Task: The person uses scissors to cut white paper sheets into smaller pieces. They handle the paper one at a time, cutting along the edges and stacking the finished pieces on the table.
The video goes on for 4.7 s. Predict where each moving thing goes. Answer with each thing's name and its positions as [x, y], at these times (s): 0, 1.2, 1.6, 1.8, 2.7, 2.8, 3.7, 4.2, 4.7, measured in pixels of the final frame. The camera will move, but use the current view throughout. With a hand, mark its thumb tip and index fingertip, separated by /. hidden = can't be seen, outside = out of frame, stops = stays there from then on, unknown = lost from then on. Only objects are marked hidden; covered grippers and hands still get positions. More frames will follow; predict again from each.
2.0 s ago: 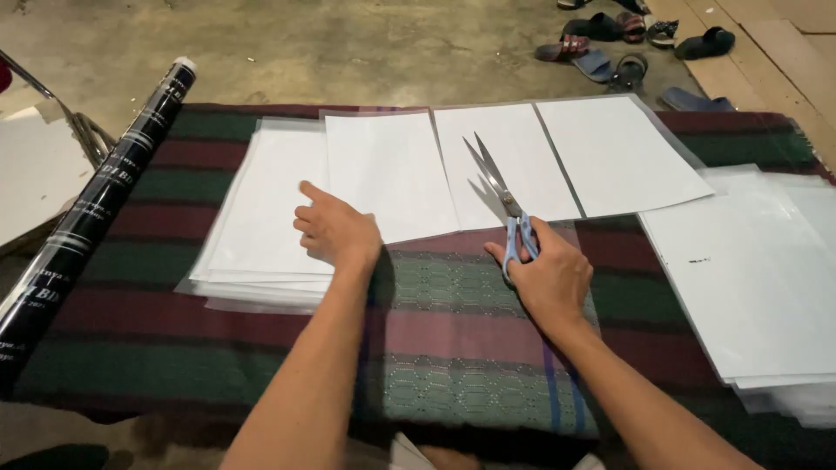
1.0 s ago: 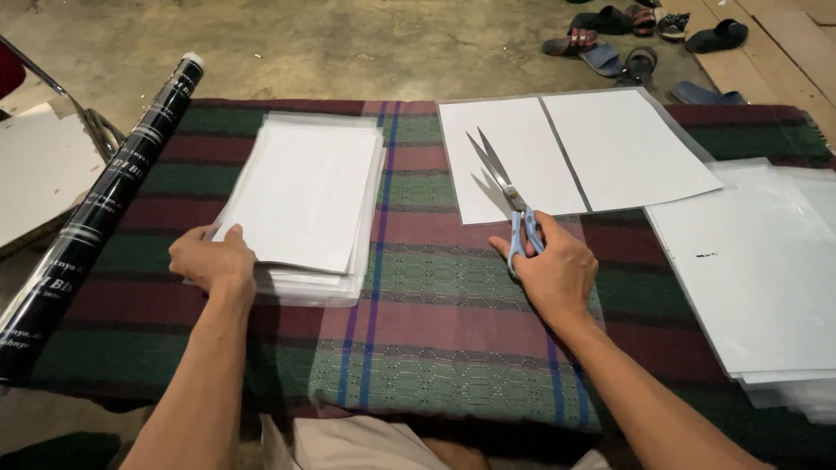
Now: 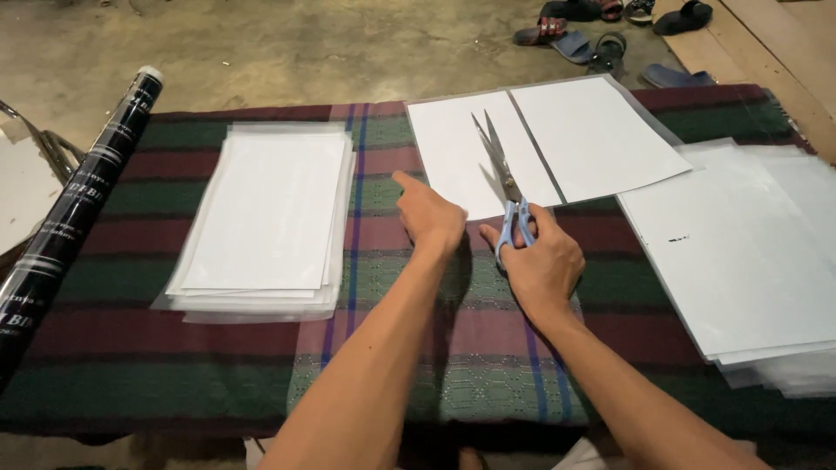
blue-handled scissors: [512, 192] [487, 214] [498, 270] [501, 284] [492, 288] [486, 279] [473, 254] [470, 244] [469, 234]
laminated white sheet: [478, 153] [390, 170] [391, 172] [391, 173] stops
laminated white sheet: [596, 137] [515, 152] [512, 155] [513, 155] [511, 159] [510, 159] [510, 154] [506, 157] [502, 158]
left hand: [453, 211]/[411, 184] [446, 226]/[451, 205] [451, 224]/[454, 209] [453, 224]/[455, 208] [453, 225]/[453, 205] [454, 224]/[451, 204] [452, 224]/[451, 203] [434, 223]/[449, 203] [431, 223]/[451, 203]
right hand: [482, 233]/[528, 213] [480, 256]/[502, 234] [474, 258]/[482, 301] [479, 276]/[491, 323] [472, 280]/[479, 321] [465, 274]/[473, 313] [453, 249]/[466, 282] [448, 240]/[461, 272] [451, 233]/[463, 260]

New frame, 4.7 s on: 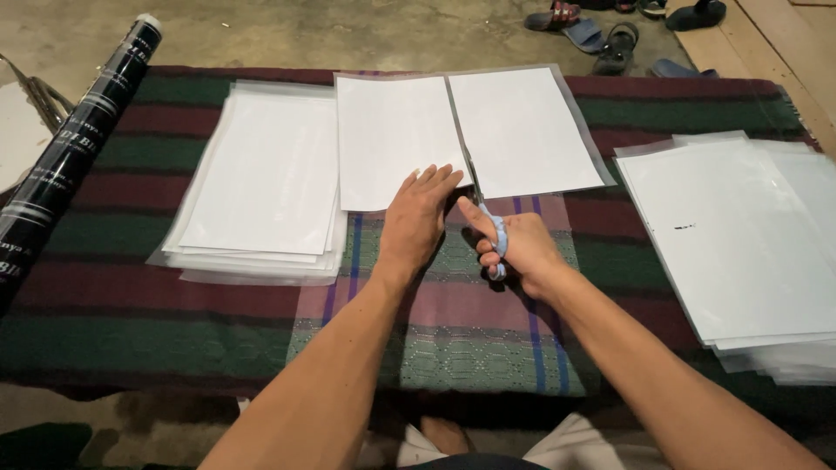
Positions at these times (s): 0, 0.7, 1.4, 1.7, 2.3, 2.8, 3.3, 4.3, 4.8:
blue-handled scissors: [482, 206] [480, 190] [473, 169] [470, 162] [466, 158] [461, 138] [462, 138] [456, 119] [456, 116]
right hand: [464, 204]/[473, 233] [457, 182]/[475, 210] [447, 157]/[465, 197] [447, 150]/[465, 190] [439, 147]/[464, 182] [437, 125]/[459, 164] [439, 133]/[461, 170] [433, 106]/[459, 143] [430, 108]/[454, 141]

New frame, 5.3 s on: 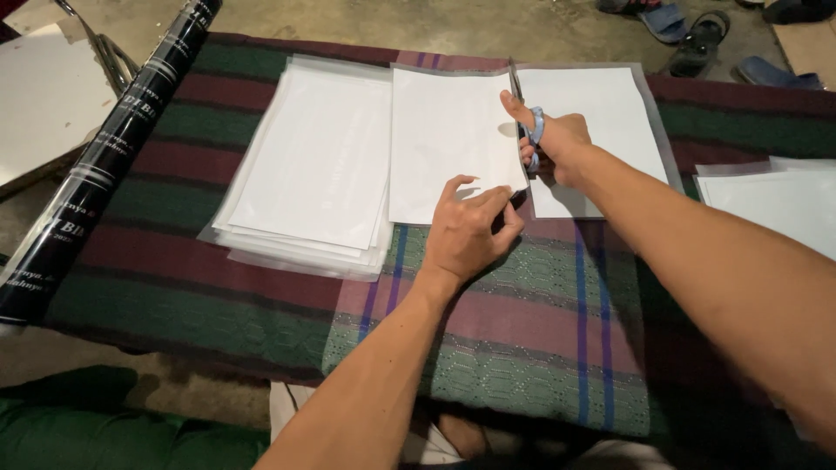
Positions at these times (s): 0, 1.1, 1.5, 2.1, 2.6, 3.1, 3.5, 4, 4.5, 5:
blue-handled scissors: [525, 115] [541, 139] [577, 174] [609, 176] [577, 178] [580, 177] [579, 178] [580, 177] [579, 179] [590, 179]
laminated white sheet: [317, 155] [317, 155] [317, 155] [317, 155] [317, 155] [323, 155] [318, 153] [312, 145] [351, 113] [455, 157]
laminated white sheet: [453, 142] [465, 178] [550, 238] [557, 244] [573, 253] stops
left hand: [510, 207]/[514, 198] [510, 210]/[507, 210] [497, 198]/[492, 206] [510, 205]/[507, 161] [403, 146]/[373, 135] [362, 146]/[368, 148] [362, 137]/[370, 137] [385, 134]/[367, 136] [357, 99]/[348, 130] [478, 188]/[502, 183]
right hand: [499, 93]/[522, 136] [531, 163]/[532, 183] [542, 197]/[547, 215] [559, 209]/[589, 209] [525, 217]/[599, 190] stops

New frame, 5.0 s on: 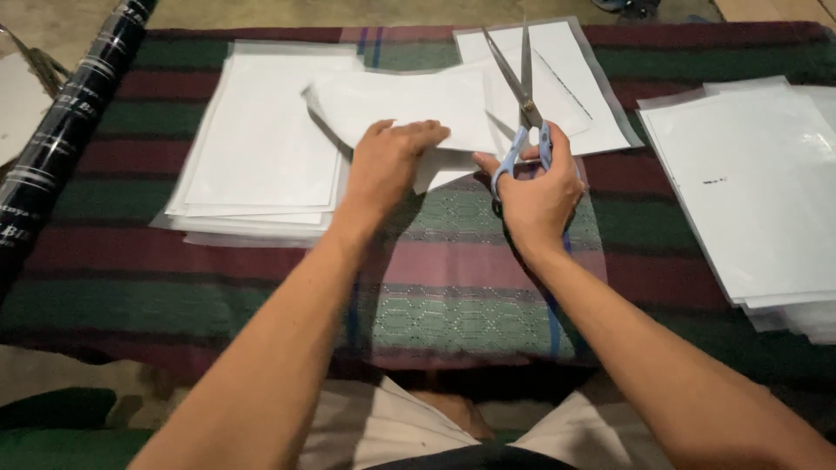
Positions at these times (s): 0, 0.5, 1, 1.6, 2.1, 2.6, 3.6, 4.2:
blue-handled scissors: [529, 114] [552, 123] [544, 110] [550, 114] [547, 128] [518, 151] [517, 180] [520, 175]
laminated white sheet: [398, 111] [404, 132] [402, 133] [404, 130] [408, 51] [407, 98] [401, 95] [404, 104]
left hand: [427, 141]/[449, 134] [441, 176]/[458, 146] [475, 130]/[490, 164] [479, 136]/[495, 130] [474, 60]/[492, 43] [489, 137]/[492, 141] [487, 134]/[488, 124] [494, 146]/[498, 137]
right hand: [475, 160]/[544, 127] [506, 149]/[524, 154] [502, 146]/[524, 132] [506, 138]/[531, 137] [512, 148]/[522, 150] [489, 176]/[502, 185] [491, 172]/[495, 209] [494, 167]/[505, 202]

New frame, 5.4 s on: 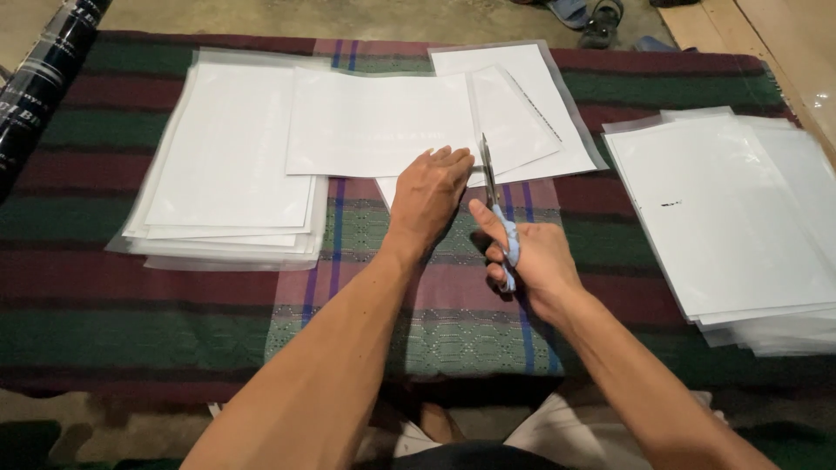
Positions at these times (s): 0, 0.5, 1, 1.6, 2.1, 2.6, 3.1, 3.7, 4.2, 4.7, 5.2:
blue-handled scissors: [495, 205] [500, 195] [495, 195] [495, 178] [493, 166] [492, 155] [490, 149] [486, 137] [485, 127] [500, 125] [534, 138]
laminated white sheet: [380, 124] [381, 125] [380, 124] [384, 126] [383, 129] [379, 131] [377, 130] [379, 133] [379, 135] [383, 136] [392, 141]
left hand: [470, 168]/[474, 163] [472, 170]/[478, 160] [473, 172]/[481, 159] [470, 175]/[482, 159] [473, 179]/[475, 158] [479, 179]/[473, 155] [468, 159]/[470, 159] [471, 164]/[471, 163] [471, 166]/[473, 160] [471, 167]/[475, 157] [363, 126]/[320, 94]
right hand: [472, 204]/[490, 248] [479, 191]/[490, 230] [475, 195]/[489, 231] [475, 174]/[492, 212] [469, 160]/[485, 189] [466, 142]/[489, 181] [467, 131]/[485, 175] [463, 123]/[485, 162] [460, 112]/[484, 155] [473, 135]/[496, 163] [500, 175]/[534, 170]

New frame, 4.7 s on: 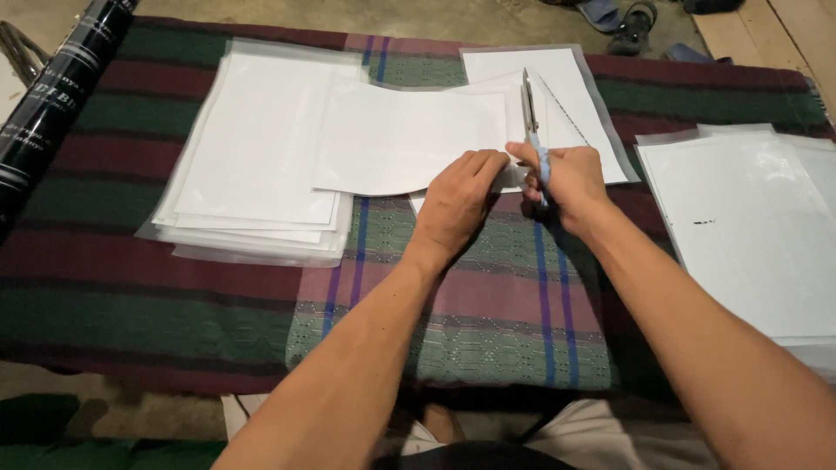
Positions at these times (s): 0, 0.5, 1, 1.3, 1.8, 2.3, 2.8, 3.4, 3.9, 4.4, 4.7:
blue-handled scissors: [533, 133] [567, 148] [539, 152] [540, 152] [540, 152] [541, 153] [541, 151] [545, 151] [592, 153] [556, 157] [563, 158]
laminated white sheet: [411, 137] [420, 142] [381, 96] [253, 120] [262, 120] [266, 133] [272, 142] stops
laminated white sheet: [549, 121] [549, 121] [549, 121] [549, 121] [549, 121] [549, 121] [549, 121] [549, 121] [494, 142] [464, 88] [380, 131]
left hand: [501, 174]/[505, 164] [391, 126]/[350, 92] [329, 84]/[292, 91] [245, 169]/[219, 192] [261, 181]/[258, 192] [321, 138]/[273, 123] [353, 172]/[302, 143] [372, 171]/[353, 173] [455, 177]/[399, 133] [407, 63]/[406, 56] [321, 141]/[279, 111]
right hand: [505, 142]/[526, 171] [529, 183]/[564, 181] [505, 205]/[548, 178] [507, 204]/[551, 174] [509, 203]/[551, 174] [509, 201]/[553, 175] [509, 201]/[552, 174] [514, 198]/[557, 173] [549, 189]/[599, 174] [539, 204]/[560, 181] [547, 205]/[584, 172]

